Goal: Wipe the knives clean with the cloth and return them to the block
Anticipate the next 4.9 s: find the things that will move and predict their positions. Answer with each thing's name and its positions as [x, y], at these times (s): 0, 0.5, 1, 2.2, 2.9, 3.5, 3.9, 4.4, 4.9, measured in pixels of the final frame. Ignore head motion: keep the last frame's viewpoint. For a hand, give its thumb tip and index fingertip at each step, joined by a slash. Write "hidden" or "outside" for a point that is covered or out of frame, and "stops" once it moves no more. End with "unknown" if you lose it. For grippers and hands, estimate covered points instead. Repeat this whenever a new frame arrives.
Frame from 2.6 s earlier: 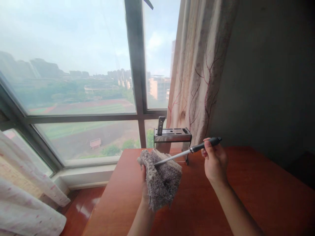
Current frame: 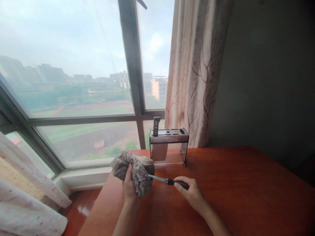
gray fluffy cloth: [135, 172] [141, 171] [152, 173] [158, 177] [133, 171] [150, 173] [142, 174] [136, 175] [144, 175]
black-handled honing steel: [157, 178] [161, 175] [157, 176] [158, 173] [158, 180] [155, 179] [152, 186] [148, 188] [150, 188]
left hand: [134, 166]/[136, 163] [140, 165]/[143, 163] [151, 168]/[153, 166] [158, 172]/[158, 169] [124, 167]/[130, 158] [148, 168]/[150, 161] [137, 167]/[142, 158] [129, 169]/[138, 159] unknown
right hand: [175, 184]/[173, 184] [178, 180]/[176, 182] [172, 185]/[169, 183] [172, 185]/[170, 181] [175, 187]/[172, 184] [168, 190]/[165, 188] [163, 197]/[158, 195] [159, 202]/[156, 196] [166, 191]/[159, 204]

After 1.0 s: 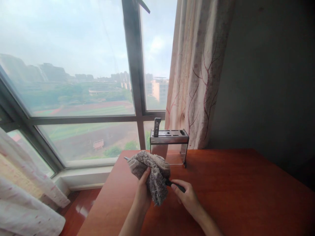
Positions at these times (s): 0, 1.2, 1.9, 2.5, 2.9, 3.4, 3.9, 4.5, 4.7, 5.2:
gray fluffy cloth: [152, 174] [158, 177] [134, 171] [150, 174] [142, 174] [137, 175] [144, 175] [153, 174] [157, 176] [157, 178]
black-handled honing steel: [157, 176] [158, 173] [158, 180] [155, 180] [152, 186] [148, 189] [150, 188] [157, 175] [159, 174] [160, 172]
left hand: [151, 169]/[153, 166] [158, 172]/[158, 169] [125, 166]/[130, 158] [148, 168]/[151, 162] [137, 167]/[143, 158] [129, 169]/[138, 159] unknown
right hand: [172, 185]/[168, 183] [172, 186]/[170, 182] [174, 188]/[172, 185] [168, 190]/[164, 189] [163, 197]/[158, 195] [159, 202]/[155, 197] [165, 192]/[159, 205] [171, 189]/[167, 181] [172, 188]/[169, 181] [173, 183]/[170, 188]

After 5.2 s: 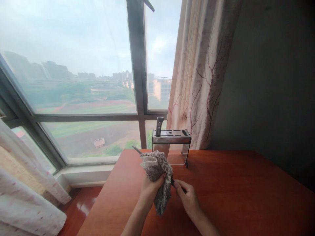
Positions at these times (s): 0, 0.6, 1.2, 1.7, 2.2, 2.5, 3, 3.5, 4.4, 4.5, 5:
gray fluffy cloth: [158, 177] [159, 178] [157, 176] [139, 170] [147, 172] [159, 176] [139, 170] [139, 170] [149, 172] [143, 170] [137, 169]
black-handled honing steel: [161, 171] [162, 172] [160, 173] [166, 174] [168, 174] [161, 172] [168, 174] [172, 174] [163, 174] [165, 174] [167, 174]
left hand: [166, 175]/[163, 170] [166, 173]/[162, 168] [160, 171]/[159, 170] [141, 164]/[139, 161] [149, 167]/[147, 162] [161, 171]/[159, 167] [140, 164]/[142, 163] [137, 163]/[140, 161] [149, 165]/[149, 163] [142, 164]/[142, 162] [137, 163]/[140, 161]
right hand: [175, 183]/[172, 188] [173, 184]/[170, 185] [174, 182]/[169, 189] [183, 179]/[182, 178] [185, 176]/[185, 183] [177, 181]/[175, 184] [187, 177]/[184, 180] [193, 172]/[190, 178] [182, 179]/[176, 180] [185, 177]/[179, 179] [187, 175]/[182, 178]

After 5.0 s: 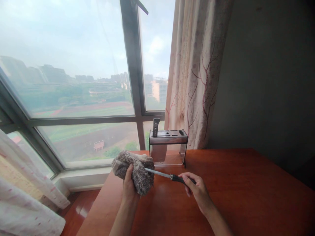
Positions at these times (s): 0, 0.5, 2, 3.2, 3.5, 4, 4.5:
gray fluffy cloth: [135, 170] [156, 177] [154, 196] [142, 173] [148, 175] [137, 172] [151, 175]
black-handled honing steel: [164, 175] [158, 173] [191, 178] [156, 182] [157, 180] [156, 180] [157, 177]
left hand: [134, 165]/[137, 162] [157, 172]/[157, 169] [153, 180]/[154, 174] [138, 167]/[144, 161] [145, 168]/[151, 164] [134, 166]/[140, 159] [149, 168]/[154, 167]
right hand: [184, 175]/[179, 179] [175, 182]/[170, 180] [211, 165]/[209, 170] [170, 192]/[167, 183] [172, 190]/[168, 182] stops

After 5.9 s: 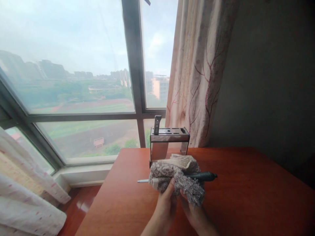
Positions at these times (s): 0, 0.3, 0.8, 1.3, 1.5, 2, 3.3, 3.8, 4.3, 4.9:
gray fluffy cloth: [178, 177] [192, 169] [198, 170] [195, 173] [193, 173] [197, 175] [193, 177] [191, 178] [206, 170] [204, 174]
black-handled honing steel: [178, 178] [194, 170] [196, 175] [195, 171] [196, 169] [195, 175] [198, 166] [196, 164] [188, 158] [192, 172]
left hand: [174, 179]/[172, 170] [171, 175]/[170, 172] [184, 189]/[182, 195] [187, 194]/[186, 192] [180, 192]/[179, 194] [184, 190]/[183, 205] [186, 186]/[184, 196] [183, 186]/[183, 193] [178, 181]/[178, 185] [181, 190]/[184, 196]
right hand: [182, 186]/[177, 177] [195, 178]/[193, 169] [209, 169]/[199, 165] [198, 171]/[195, 164] [195, 169]/[194, 163] [204, 169]/[197, 166] [193, 176]/[191, 169] [190, 176]/[190, 169] [211, 167]/[207, 161] [200, 170]/[204, 172]

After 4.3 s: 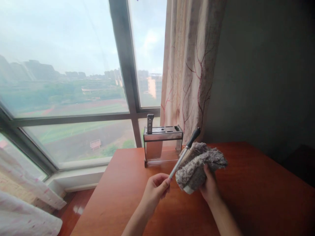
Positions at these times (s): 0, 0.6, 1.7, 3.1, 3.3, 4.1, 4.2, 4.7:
gray fluffy cloth: [199, 167] [198, 170] [193, 174] hidden hidden [202, 164] [201, 164] [198, 166]
black-handled honing steel: [182, 156] [185, 169] [185, 164] [189, 170] [189, 170] [185, 173] stops
left hand: [172, 179]/[173, 183] [175, 188]/[179, 193] [173, 181]/[174, 189] [171, 182]/[175, 197] [170, 182]/[173, 198] [172, 183]/[171, 187] [171, 182]/[172, 185] [170, 181]/[170, 184]
right hand: [204, 163]/[201, 158] [194, 167]/[198, 169] [197, 166]/[193, 164] unknown

